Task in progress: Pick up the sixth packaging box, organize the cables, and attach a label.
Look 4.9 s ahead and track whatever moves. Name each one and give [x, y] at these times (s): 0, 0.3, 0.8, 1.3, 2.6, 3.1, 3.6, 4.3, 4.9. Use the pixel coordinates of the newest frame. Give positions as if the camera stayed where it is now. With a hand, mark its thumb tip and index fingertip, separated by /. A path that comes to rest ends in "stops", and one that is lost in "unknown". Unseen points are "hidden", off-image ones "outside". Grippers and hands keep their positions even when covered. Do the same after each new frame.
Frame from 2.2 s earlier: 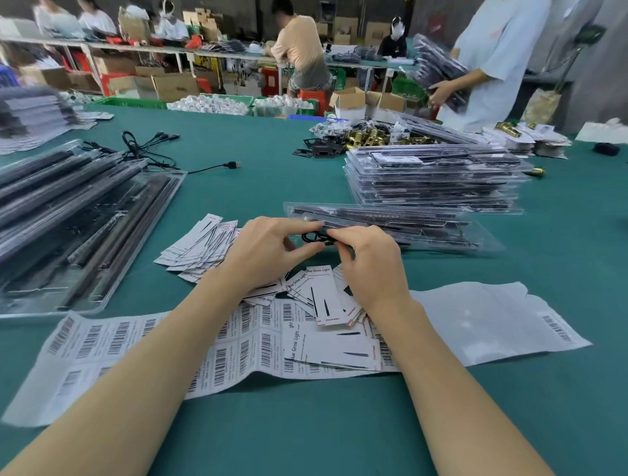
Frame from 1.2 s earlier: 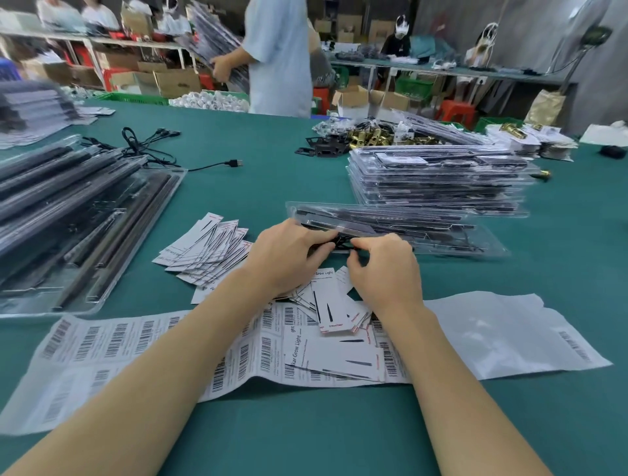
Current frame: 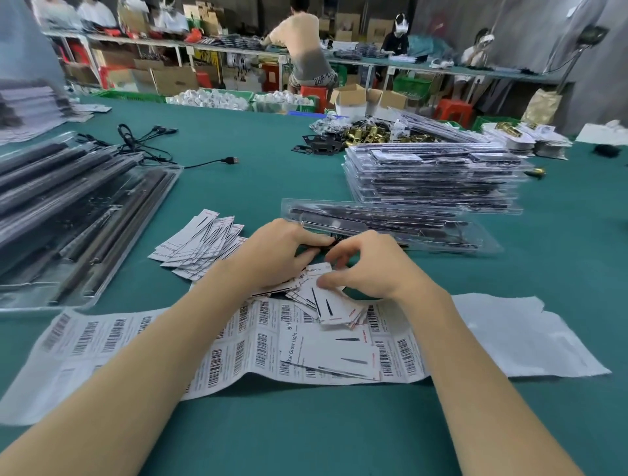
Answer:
white product card: [329, 293] [361, 268] [347, 249] [339, 252] [340, 244] [343, 241] [342, 233] [337, 231] [337, 234]
left hand: [318, 247]/[341, 239] [323, 247]/[342, 238] [307, 239]/[332, 232] [331, 267]/[336, 244] [333, 248]/[332, 228] [335, 254]/[332, 229] [323, 246]/[323, 227] [324, 237]/[320, 219] [319, 235]/[327, 227]
right hand: [314, 280]/[322, 263] [373, 252]/[377, 246] [369, 249]/[377, 244] [365, 255]/[368, 247] [359, 250]/[370, 243] [367, 244]/[369, 246] [367, 242]/[369, 242] [364, 230]/[366, 242] [344, 237]/[336, 222]

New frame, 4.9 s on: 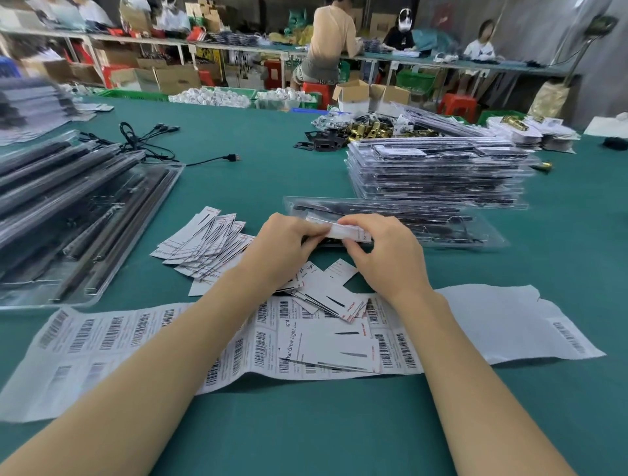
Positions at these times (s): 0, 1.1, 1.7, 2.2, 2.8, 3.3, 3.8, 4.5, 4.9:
clear plastic grow light package: [392, 223] [396, 224] [398, 224] [394, 226] [387, 212] [388, 208] [379, 219] [381, 198] [378, 188]
white product card: [339, 231] [329, 230] [328, 232] [326, 238] [319, 238] [323, 229] [315, 226] hidden hidden
left hand: [321, 232]/[329, 224] [303, 236]/[307, 235] [305, 236]/[287, 216] [290, 233]/[277, 245] [278, 238]/[278, 220] [290, 225]/[284, 207] [283, 226]/[275, 213] [269, 176]/[268, 187] [261, 156]/[257, 163]
right hand: [346, 234]/[338, 218] [365, 237]/[348, 226] [348, 246]/[347, 241] [349, 250]/[350, 247] [342, 254]/[339, 252] [350, 247]/[357, 220] [351, 235]/[348, 224] [409, 193]/[414, 178] [410, 178]/[426, 149]

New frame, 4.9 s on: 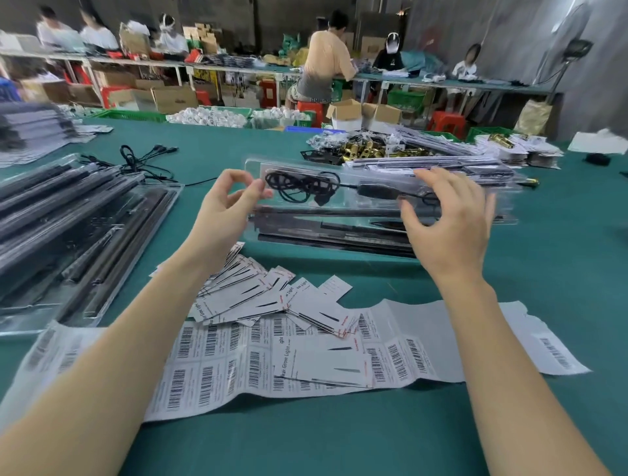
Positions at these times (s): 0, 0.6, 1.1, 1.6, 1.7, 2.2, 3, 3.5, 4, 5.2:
clear plastic grow light package: [373, 209] [358, 243] [336, 205] [331, 233] [330, 245] [393, 247] [383, 250] stops
long barcode label sheet: [278, 356] [278, 356] [278, 356] [278, 356] [278, 356] [278, 356] [258, 355] [258, 361] [259, 371] [266, 372]
small barcode sticker: hidden hidden hidden hidden hidden hidden hidden hidden [383, 315] [390, 294]
left hand: [260, 179]/[256, 186] [253, 200]/[257, 214] [324, 201]/[307, 195] [308, 215]/[322, 211] [283, 194]/[310, 220] [316, 180]/[314, 193] [398, 317]/[372, 302] [377, 288]/[358, 279] [376, 276]/[357, 273] [367, 274]/[372, 276]
right hand: [404, 199]/[418, 171] [446, 212]/[462, 217] [433, 217]/[421, 216] [378, 207]/[356, 213] [373, 225]/[359, 220] [376, 249]/[382, 252] [380, 242]/[382, 253] [375, 299]/[367, 283] [385, 297]/[372, 285] [381, 292]/[378, 273]

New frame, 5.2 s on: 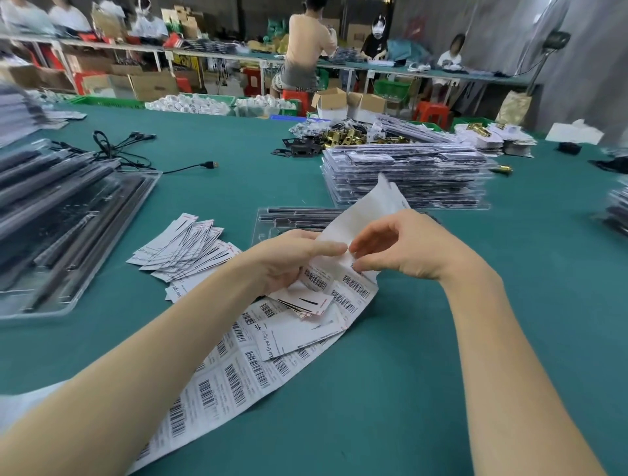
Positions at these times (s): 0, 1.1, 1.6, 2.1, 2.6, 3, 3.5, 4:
long barcode label sheet: [245, 351] [246, 352] [256, 365] [260, 342] stops
small barcode sticker: [362, 273] [362, 264] [368, 223] [330, 201] [299, 230] [299, 230] [298, 234] [298, 236]
left hand: [341, 255]/[347, 258] [339, 245]/[342, 249] [376, 279]/[381, 274] [350, 222]/[348, 240] [287, 223]/[290, 223] [284, 223]/[289, 225] [285, 234]/[288, 237] [294, 247]/[299, 237]
right hand: [354, 272]/[351, 253] [351, 254]/[357, 251] [379, 217]/[368, 208] [340, 216]/[342, 207] [305, 225]/[306, 222] [306, 226]/[307, 224] [306, 228]/[301, 227] [309, 240]/[298, 231]

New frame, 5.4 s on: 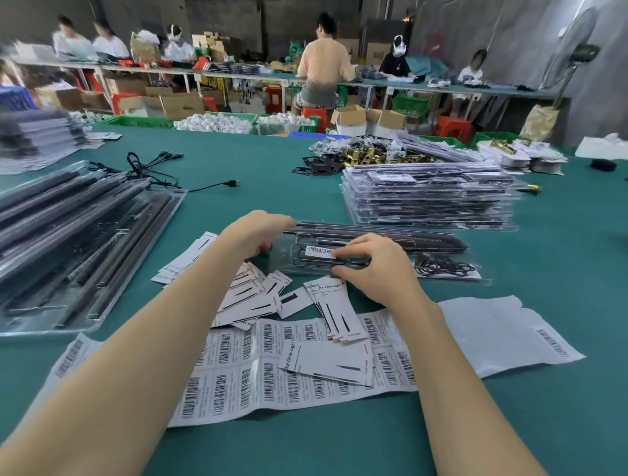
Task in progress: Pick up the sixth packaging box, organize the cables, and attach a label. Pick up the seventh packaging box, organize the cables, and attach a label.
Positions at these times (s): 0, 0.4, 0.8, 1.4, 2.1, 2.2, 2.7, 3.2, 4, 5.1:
clear plastic grow light package: [378, 250] [390, 240] [386, 233] [426, 173] [438, 170] [437, 169] [378, 171] stops
small barcode sticker: [320, 252] [329, 244] [328, 236] [369, 174] [393, 172] [393, 172] [385, 171] [385, 171] hidden hidden
clear plastic package with protruding cable: [67, 258] [67, 258] [67, 258] [67, 258] [67, 258] [67, 258] [67, 258] [67, 258] [67, 258] [40, 253]
left hand: [291, 220]/[273, 235] [313, 246]/[296, 222] [307, 226]/[302, 219] [347, 178]/[348, 181] [358, 167]/[353, 177] [355, 169]/[341, 175] [330, 246]/[320, 255] [354, 264]/[339, 280] [211, 230]/[176, 201] [137, 251]/[121, 217]
right hand: [330, 263]/[331, 249] [342, 251]/[345, 254] [341, 264]/[356, 297] [334, 261]/[339, 282] [339, 253]/[342, 275] [340, 252]/[343, 274] [339, 255]/[344, 274] [355, 270]/[357, 279] [286, 266]/[285, 272] [269, 275]/[266, 280]

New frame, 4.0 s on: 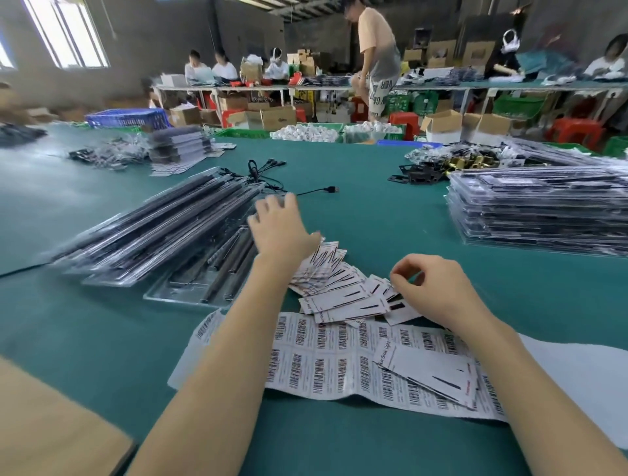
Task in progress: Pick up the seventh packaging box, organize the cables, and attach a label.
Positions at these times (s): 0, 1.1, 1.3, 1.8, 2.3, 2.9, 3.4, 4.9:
clear plastic package with protruding cable: [204, 250] [191, 240] [191, 241] [235, 246] [254, 251] [306, 237] [415, 232] [469, 203]
clear plastic package with loose USB cable: [226, 263] [226, 263] [226, 263] [254, 254] [284, 255] [278, 252] [339, 230] [339, 230]
left hand: [320, 232]/[292, 203] [256, 245]/[245, 215] [251, 249]/[234, 220] [294, 235]/[288, 229] [307, 243]/[284, 213] [356, 226]/[343, 223] [424, 275]/[436, 241] [395, 256]/[406, 261]
right hand: [393, 275]/[392, 280] [375, 281]/[372, 286] [374, 282]/[372, 287] [375, 277]/[373, 284] [377, 279]/[375, 287] [408, 233]/[402, 238] [452, 229]/[443, 233] [554, 245]/[532, 221]

